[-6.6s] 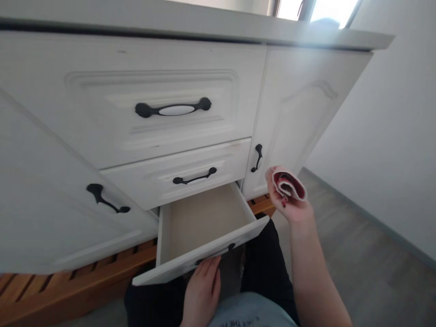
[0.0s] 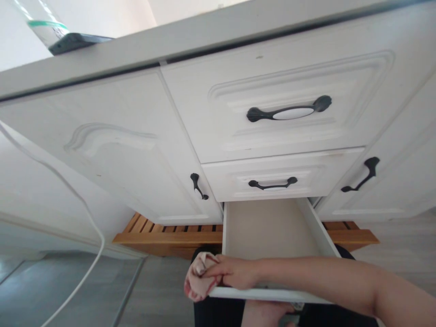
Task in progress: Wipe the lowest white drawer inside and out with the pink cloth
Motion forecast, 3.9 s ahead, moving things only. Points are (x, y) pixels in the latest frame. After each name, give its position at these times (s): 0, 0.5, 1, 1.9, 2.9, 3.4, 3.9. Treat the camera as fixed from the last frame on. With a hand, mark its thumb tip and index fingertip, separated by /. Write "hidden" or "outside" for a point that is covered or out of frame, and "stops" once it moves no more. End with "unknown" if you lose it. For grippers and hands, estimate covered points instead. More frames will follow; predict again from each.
pink cloth: (200, 277) (293, 289) (393, 301) (273, 207) (292, 214) (271, 222) (245, 231)
white drawer with black handle: (276, 265) (272, 270) (276, 245) (268, 214) stops
left hand: outside/(296, 313) (286, 318)/(294, 315) (277, 266)/(285, 270) (220, 265)/(227, 253) (209, 265)/(209, 254) stops

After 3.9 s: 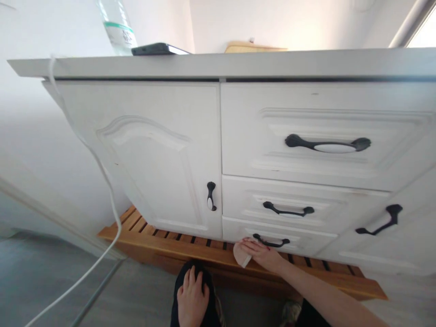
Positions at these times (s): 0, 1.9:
pink cloth: (243, 253) (345, 297)
left hand: (199, 283)/(201, 272) (337, 310)/(304, 257)
right hand: (252, 251)/(242, 246) outside/(341, 294)

